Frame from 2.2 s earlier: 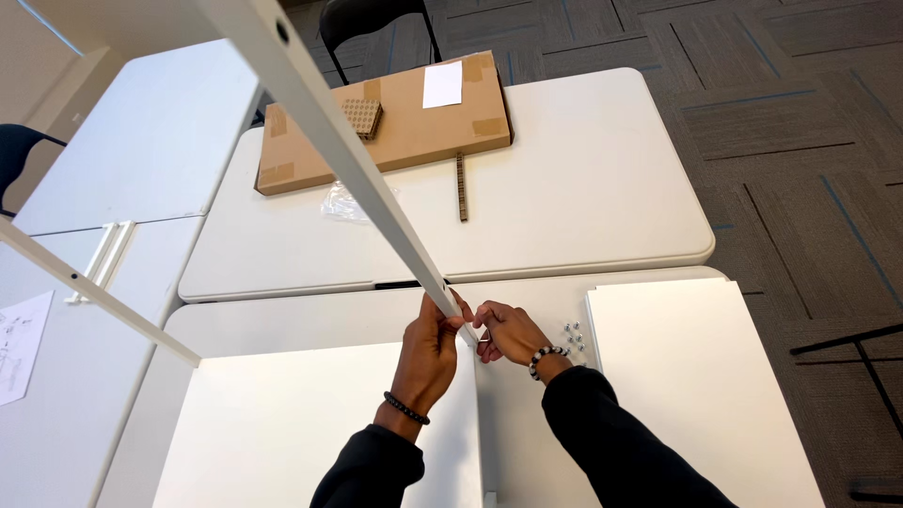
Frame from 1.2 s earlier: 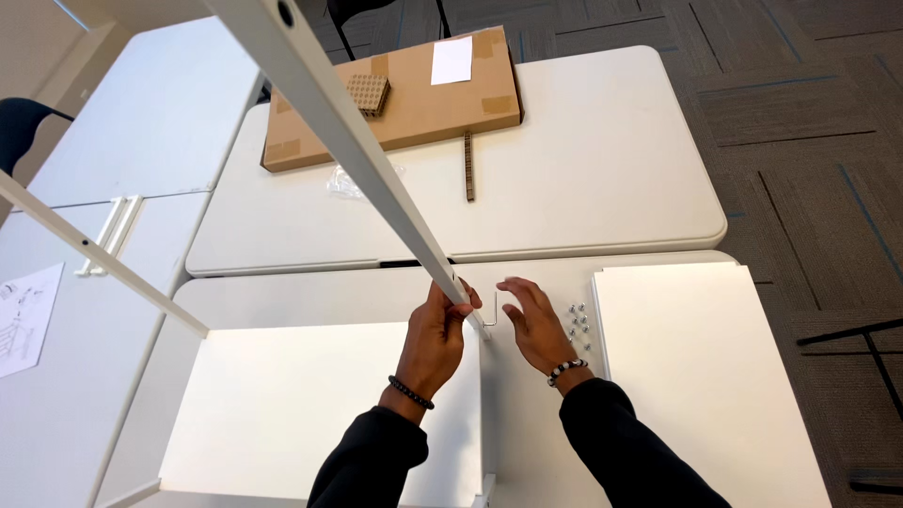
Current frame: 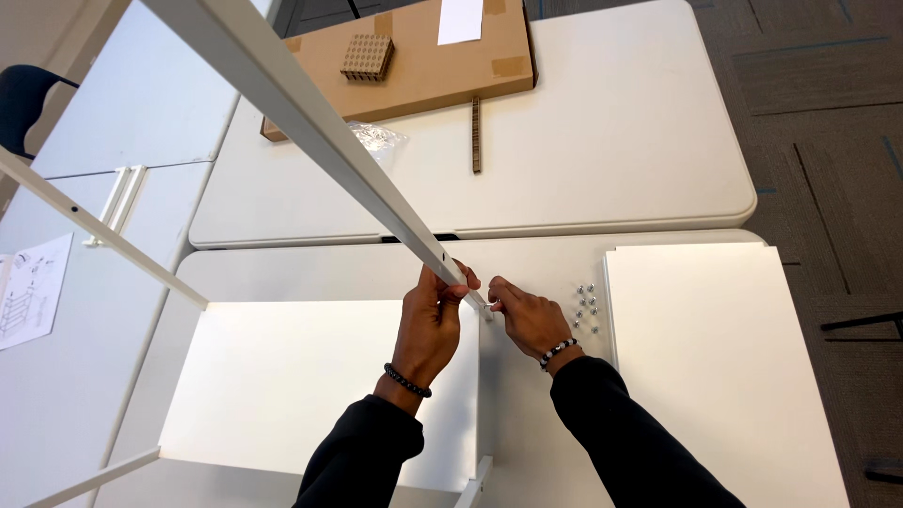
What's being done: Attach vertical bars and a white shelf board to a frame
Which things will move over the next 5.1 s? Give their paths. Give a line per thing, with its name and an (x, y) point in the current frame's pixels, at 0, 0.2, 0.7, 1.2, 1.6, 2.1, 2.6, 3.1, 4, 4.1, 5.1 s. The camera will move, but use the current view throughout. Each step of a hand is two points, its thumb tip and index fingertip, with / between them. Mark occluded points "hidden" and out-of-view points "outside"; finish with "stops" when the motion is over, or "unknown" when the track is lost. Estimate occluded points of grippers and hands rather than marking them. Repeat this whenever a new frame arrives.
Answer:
small metal Allen key: (492, 306) (494, 308) (499, 282) (497, 276) (537, 260) (532, 382) (499, 436) (504, 420) (533, 472) (525, 471) (507, 445)
left hand: (461, 280)/(463, 275) (462, 285)/(463, 279) (464, 274)/(465, 269) (465, 273)/(468, 268) (461, 275)/(467, 273) (426, 360)/(441, 322) outside (443, 493)/(471, 505) outside outside (468, 492)/(484, 494)
right hand: (503, 304)/(493, 302) (500, 308)/(490, 300) (490, 287)/(488, 281) (495, 282)/(490, 275) (529, 268)/(525, 257) (538, 392)/(521, 387) (492, 458)/(491, 445) (497, 443)/(495, 432) (528, 472)/(518, 475) (521, 475)/(512, 476) (506, 445)/(503, 443)

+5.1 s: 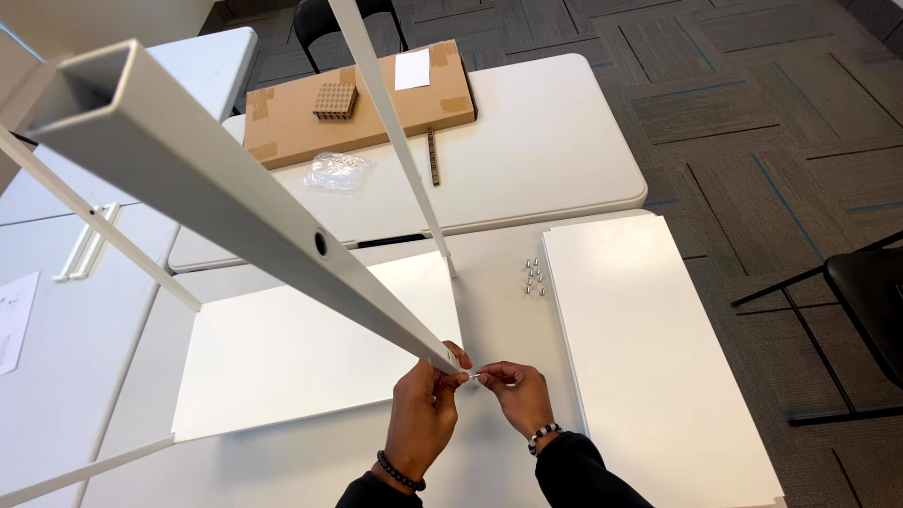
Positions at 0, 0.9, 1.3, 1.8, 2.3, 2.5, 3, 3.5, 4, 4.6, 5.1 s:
small metal Allen key: (480, 375) (476, 376) (474, 374) (477, 372) (528, 400) (532, 418) (543, 395) (550, 409) (520, 396) outside outside
left hand: (452, 374)/(464, 366) (453, 373)/(467, 370) (444, 381)/(466, 359) (444, 376)/(466, 359) (457, 386)/(457, 358) (463, 418)/(470, 404) (509, 420)/(519, 422) (523, 307)/(515, 293) (519, 398)/(529, 385) (251, 507)/(256, 490) (128, 501)/(132, 498)
right hand: (479, 375)/(476, 375) (481, 371)/(479, 398) (494, 393)/(481, 400) (495, 369)/(487, 384) (519, 381)/(517, 391) (517, 401)/(518, 410) (541, 399)/(541, 402) (549, 396)/(549, 403) (524, 396)/(519, 401) (268, 483)/(274, 483) (138, 470)/(128, 438)

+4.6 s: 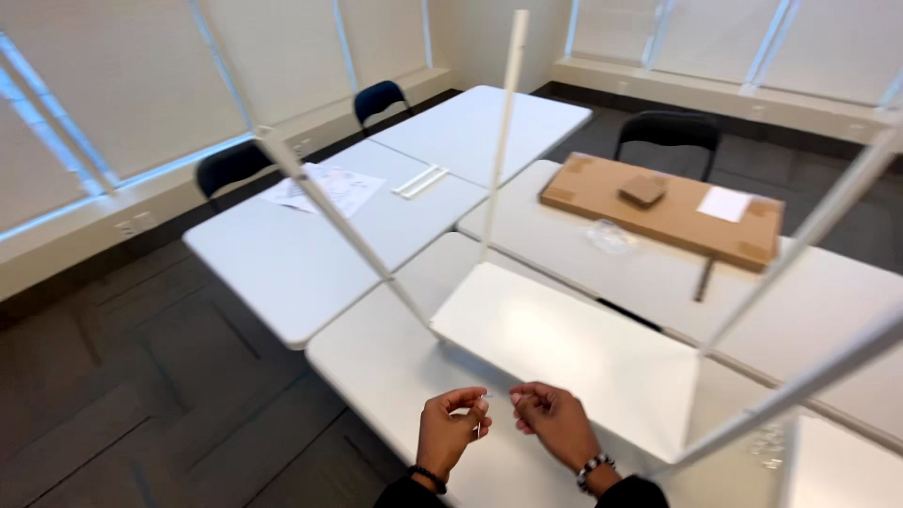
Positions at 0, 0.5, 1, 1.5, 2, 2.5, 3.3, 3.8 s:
small metal Allen key: (480, 421) (386, 342) (404, 324) (422, 320) (413, 330) (428, 318) (418, 304) (422, 320)
left hand: (487, 399)/(490, 392) (391, 337)/(393, 337) (404, 322)/(405, 325) (422, 316)/(423, 319) (425, 318)/(421, 322) (429, 308)/(425, 322) (414, 299)/(429, 301) (427, 305)/(431, 318)
right hand: (514, 393)/(508, 397) (413, 324)/(420, 303) (438, 314)/(435, 310) (445, 319)/(439, 314) (434, 316)/(438, 309) (432, 271)/(435, 275) (431, 273)/(437, 275) (435, 298)/(439, 295)

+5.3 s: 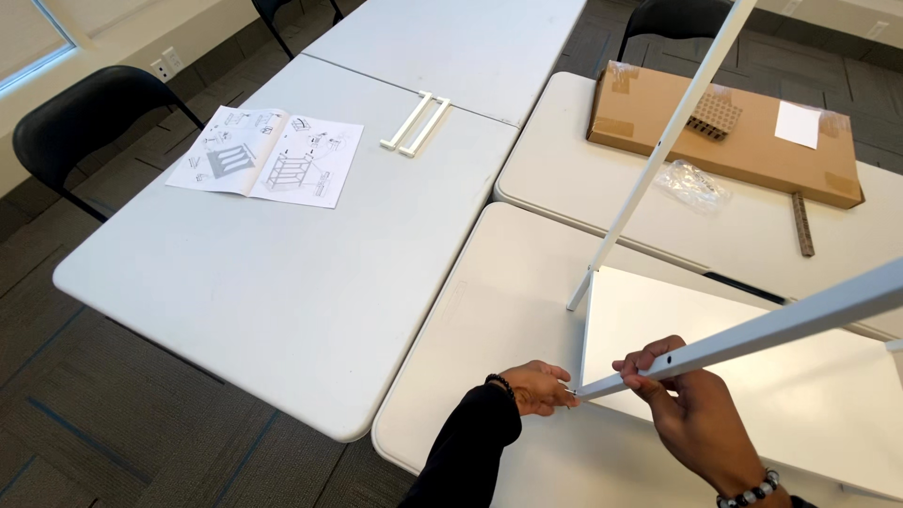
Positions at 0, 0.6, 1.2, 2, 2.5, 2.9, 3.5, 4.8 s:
small metal Allen key: (570, 391) (572, 406) (565, 394) (568, 393) (572, 397) (563, 395) (564, 401) (560, 339)
left hand: (579, 402)/(569, 381) (578, 410)/(567, 389) (580, 402)/(574, 411) (576, 402)/(573, 409) (569, 412)/(570, 410) (557, 412)/(559, 403) (567, 422)/(567, 411) (562, 339)/(562, 338)
right hand: (631, 373)/(634, 383) (632, 384)/(636, 389) (633, 372)/(633, 363) (628, 370)/(629, 363) (628, 371)/(628, 358) (632, 368)/(625, 358) (630, 375)/(630, 363) (622, 250)/(641, 217)

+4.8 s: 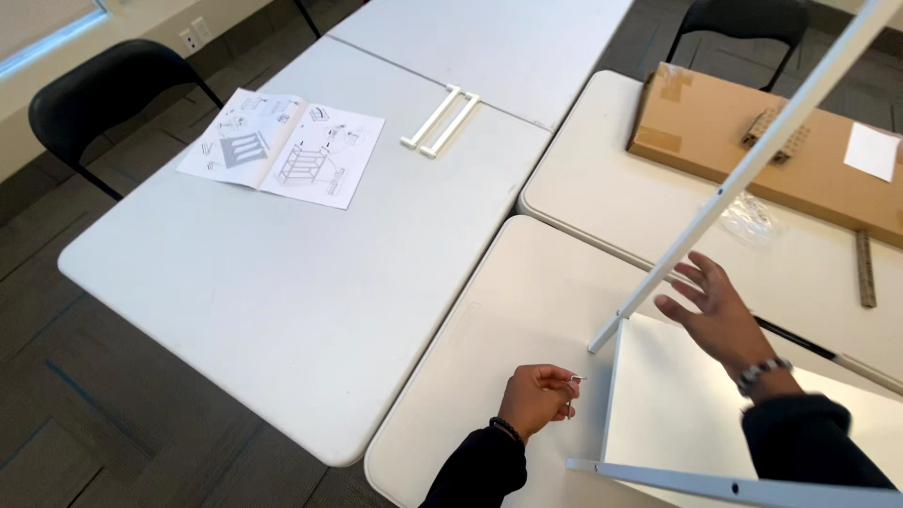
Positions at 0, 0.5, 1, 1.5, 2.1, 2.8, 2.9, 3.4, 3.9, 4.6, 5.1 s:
small metal Allen key: (576, 384) (588, 339) (609, 320) (608, 322) (605, 334) (611, 322) (612, 323) (612, 317) (611, 325) (616, 322) (604, 304)
left hand: (577, 385)/(578, 383) (593, 325)/(591, 327) (604, 319)/(607, 322) (602, 321)/(606, 323) (615, 317)/(603, 322) (605, 303)/(590, 326) (602, 304)/(583, 313) (606, 312)/(593, 327) (608, 321)/(599, 328) (611, 314)/(606, 326) (616, 309)/(601, 313)
right hand: (659, 297)/(684, 258) (646, 309)/(651, 293) (652, 319)/(653, 300) (643, 314)/(651, 301) (645, 316)/(651, 303) (646, 316)/(650, 300) (644, 314)/(649, 301) (645, 313)/(649, 299) (675, 295)/(674, 287) (678, 295)/(678, 291) (683, 297)/(678, 293)

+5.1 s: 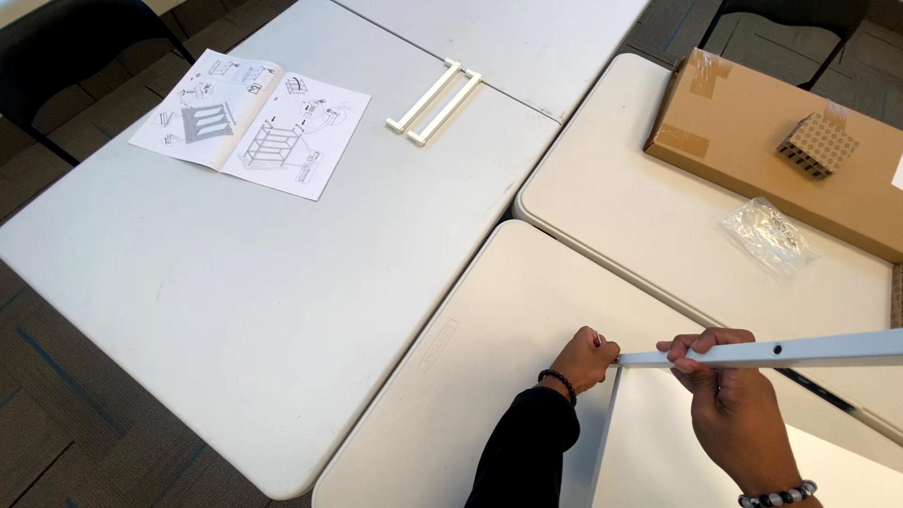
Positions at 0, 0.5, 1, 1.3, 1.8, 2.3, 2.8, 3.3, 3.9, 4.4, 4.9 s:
small metal Allen key: (600, 341) (609, 353) (609, 356) (553, 374) (554, 395) (702, 464) outside outside outside outside outside
left hand: (613, 349)/(596, 352) (613, 342)/(602, 349) (596, 357)/(599, 362) (556, 354)/(560, 362) (562, 378)/(564, 385) (718, 467)/(703, 442) outside outside outside outside outside
right hand: (696, 357)/(690, 351) (698, 355)/(699, 348) (696, 353)/(695, 346) (680, 364)/(690, 346) (679, 365)/(686, 345) (716, 470)/(701, 443) outside outside outside outside outside

